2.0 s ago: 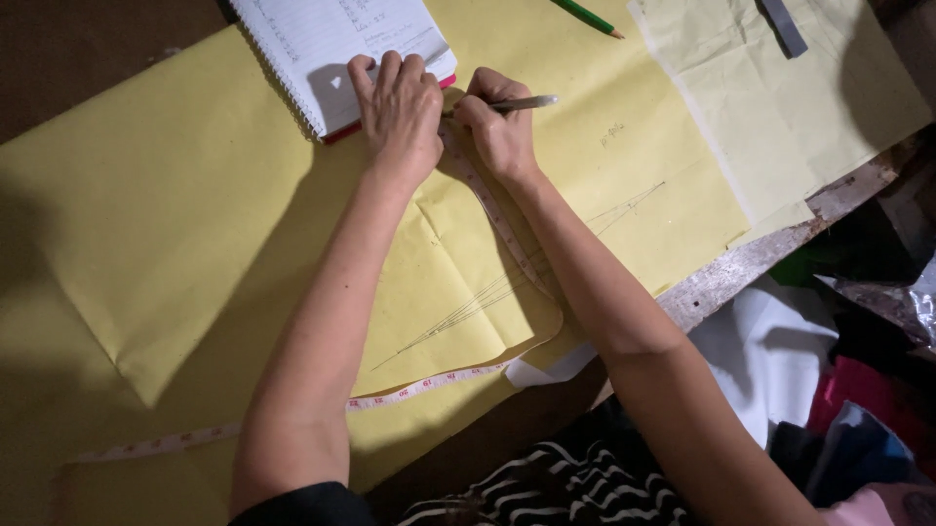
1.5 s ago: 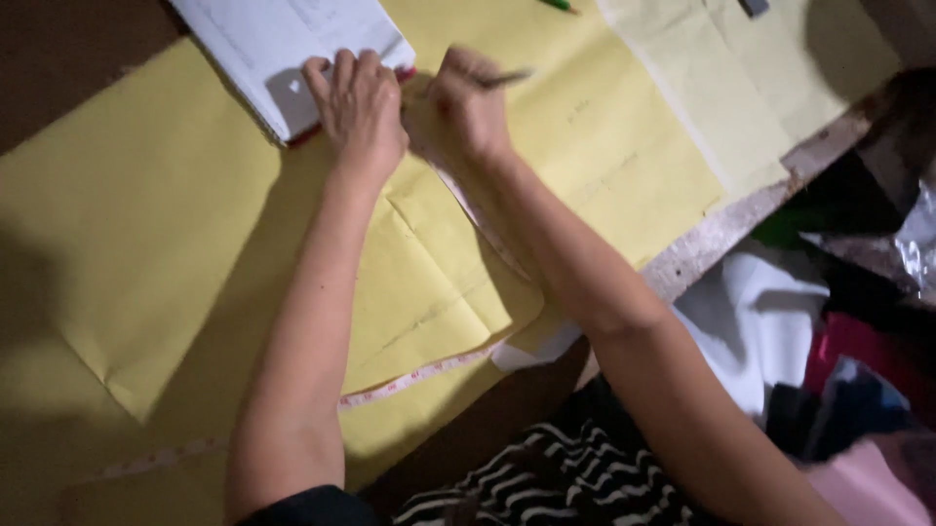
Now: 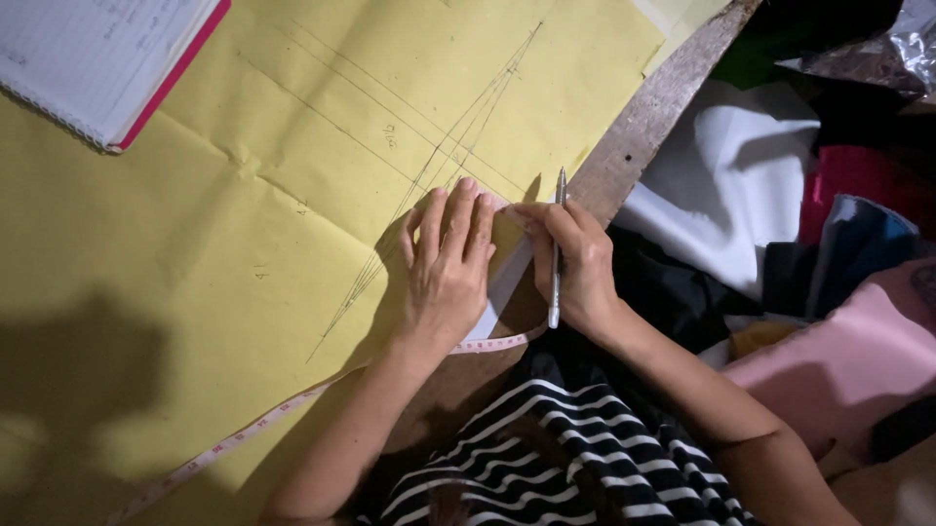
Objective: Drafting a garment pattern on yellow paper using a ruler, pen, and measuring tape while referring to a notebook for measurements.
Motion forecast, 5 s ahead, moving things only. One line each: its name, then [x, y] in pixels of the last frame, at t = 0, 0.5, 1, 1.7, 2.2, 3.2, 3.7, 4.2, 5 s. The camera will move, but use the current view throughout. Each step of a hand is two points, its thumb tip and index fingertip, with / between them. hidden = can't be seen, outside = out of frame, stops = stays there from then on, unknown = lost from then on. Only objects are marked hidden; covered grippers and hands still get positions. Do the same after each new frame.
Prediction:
silver pen: [557, 248] [558, 243] [561, 242] [578, 265] [576, 267] [494, 216] [473, 191] [479, 201] [483, 205]
pink measuring tape: [483, 346] [481, 343] [482, 343] [490, 341] [490, 341] [439, 365] [423, 338] [424, 334] [420, 331]
left hand: [494, 240]/[490, 200] [488, 237]/[488, 190] [490, 235]/[484, 189] [521, 209]/[485, 194] [527, 212]/[486, 196] [331, 96]/[333, 77] [272, 71]/[253, 4] [252, 65]/[242, 10] [236, 27]/outside
right hand: [529, 221]/[515, 209] [527, 217]/[519, 206] [525, 218]/[529, 212] [546, 241]/[551, 238] [546, 244]/[551, 241] [466, 208]/[461, 182] [450, 173]/[438, 165] [472, 182]/[447, 175] [475, 187]/[446, 176]

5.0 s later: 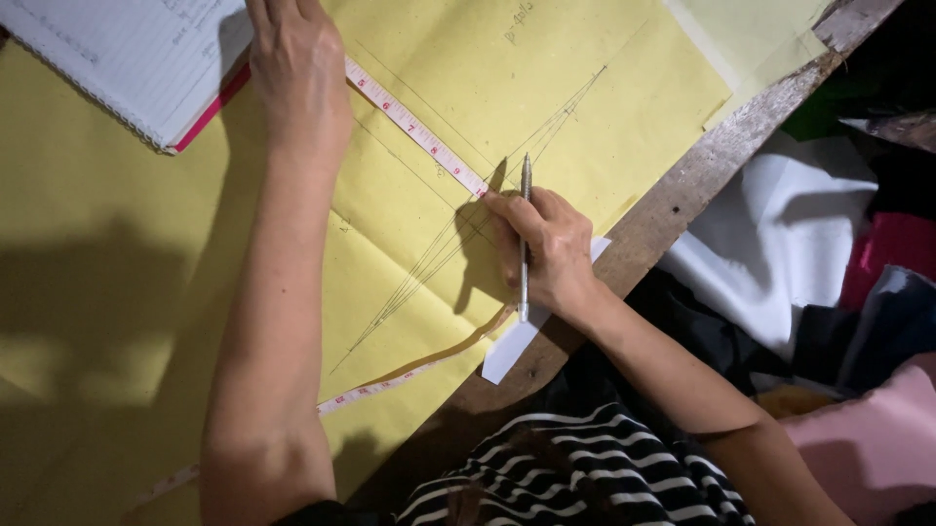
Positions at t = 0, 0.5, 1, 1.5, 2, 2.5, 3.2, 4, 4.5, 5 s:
silver pen: [525, 238] [526, 238] [523, 238] [517, 232] [500, 192] [460, 181] [414, 135] [419, 137] stops
left hand: [301, 33]/outside [299, 28]/outside [301, 31]/outside [289, 39]/[292, 8] [315, 49]/[304, 12] [316, 50]/[308, 18] [313, 51]/[300, 8] [317, 54]/[302, 5] [310, 54]/[297, 9] [323, 52]/[297, 18]
right hand: [519, 218]/[492, 205] [509, 209]/[491, 200] [521, 225]/[492, 199] [496, 206]/[496, 188] [474, 174]/[483, 171] [469, 192]/[401, 129] [444, 167]/[357, 80] [464, 180]/[327, 55] [422, 167]/[325, 54] [425, 149]/[334, 59]

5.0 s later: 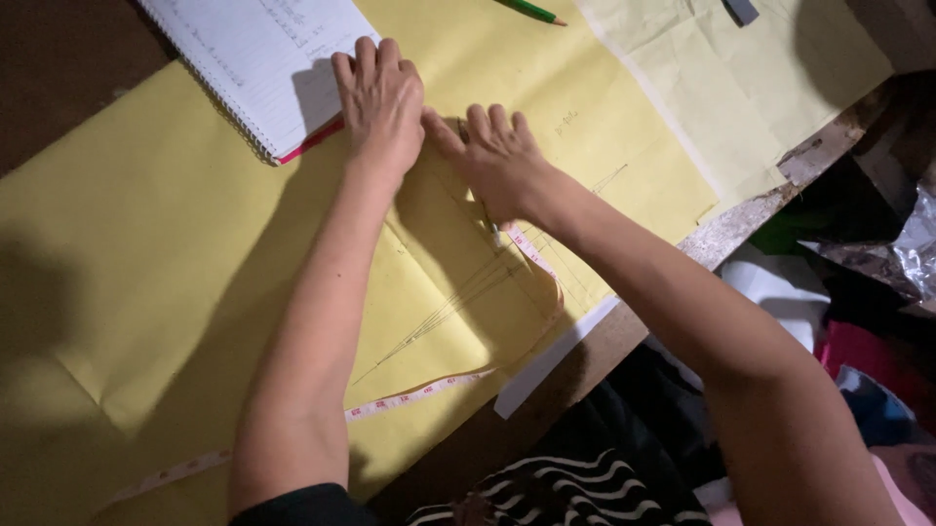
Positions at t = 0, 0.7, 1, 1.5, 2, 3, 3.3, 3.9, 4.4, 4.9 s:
silver pen: [480, 187] [524, 112] [483, 63] [477, 76] [483, 78] [622, 235] [698, 270] [691, 270] [689, 268] [693, 280]
pink measuring tape: [475, 376] [479, 373] [472, 374] [474, 378] [479, 372] [562, 352] [602, 353] [603, 343] [602, 340] [603, 335]
left hand: [411, 110]/[400, 82] [395, 109]/[397, 93] [401, 120]/[395, 82] [398, 121]/[397, 92] [387, 112]/[398, 93] [508, 184]/[497, 188] [580, 232]/[592, 229] [597, 255]/[618, 221] [598, 257]/[620, 218] [603, 249]/[617, 216]
right hand: [480, 194]/[428, 114] [492, 105]/[499, 116] [448, 84]/[450, 80] [441, 86]/[449, 94] [435, 78]/[468, 88] [582, 223]/[574, 217] [656, 249]/[650, 241] [655, 252]/[645, 237] [653, 250]/[647, 236] [660, 260]/[653, 247]

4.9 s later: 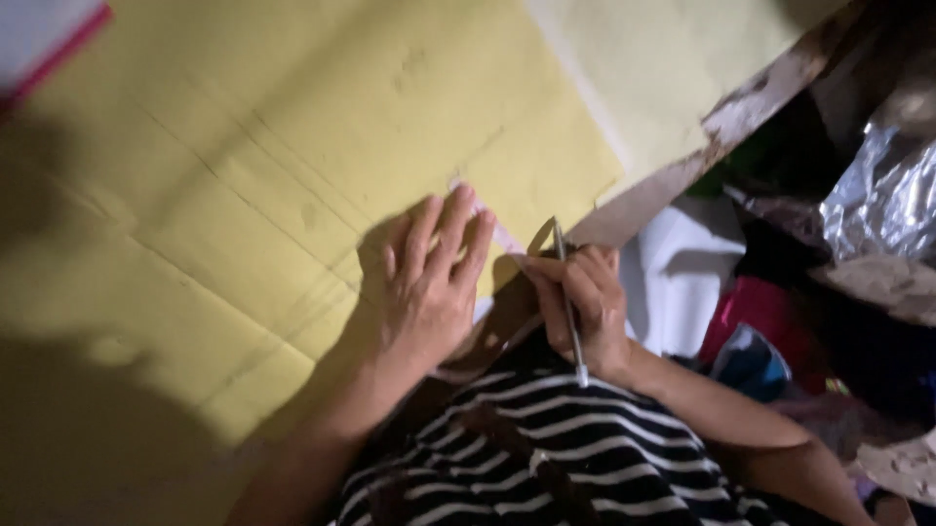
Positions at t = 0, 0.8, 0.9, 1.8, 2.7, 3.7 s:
silver pen: [570, 302] [657, 292] [659, 275] [598, 300] [565, 326] [606, 265]
pink measuring tape: [461, 376] [536, 337] [545, 333] [494, 362] [487, 360] [492, 341]
white paper strip: [481, 308] [481, 308] [481, 308] [481, 308] [481, 308] [518, 288]
left hand: [473, 253]/[489, 212] [502, 233]/[492, 217] [502, 230]/[493, 214] [513, 286]/[492, 208] [467, 310]/[492, 209] [469, 309]/[491, 211]
right hand: [538, 271]/[528, 259] [636, 270]/[627, 227] [640, 249]/[645, 218] [553, 287]/[555, 292] [540, 352]/[536, 324] [593, 256]/[582, 256]

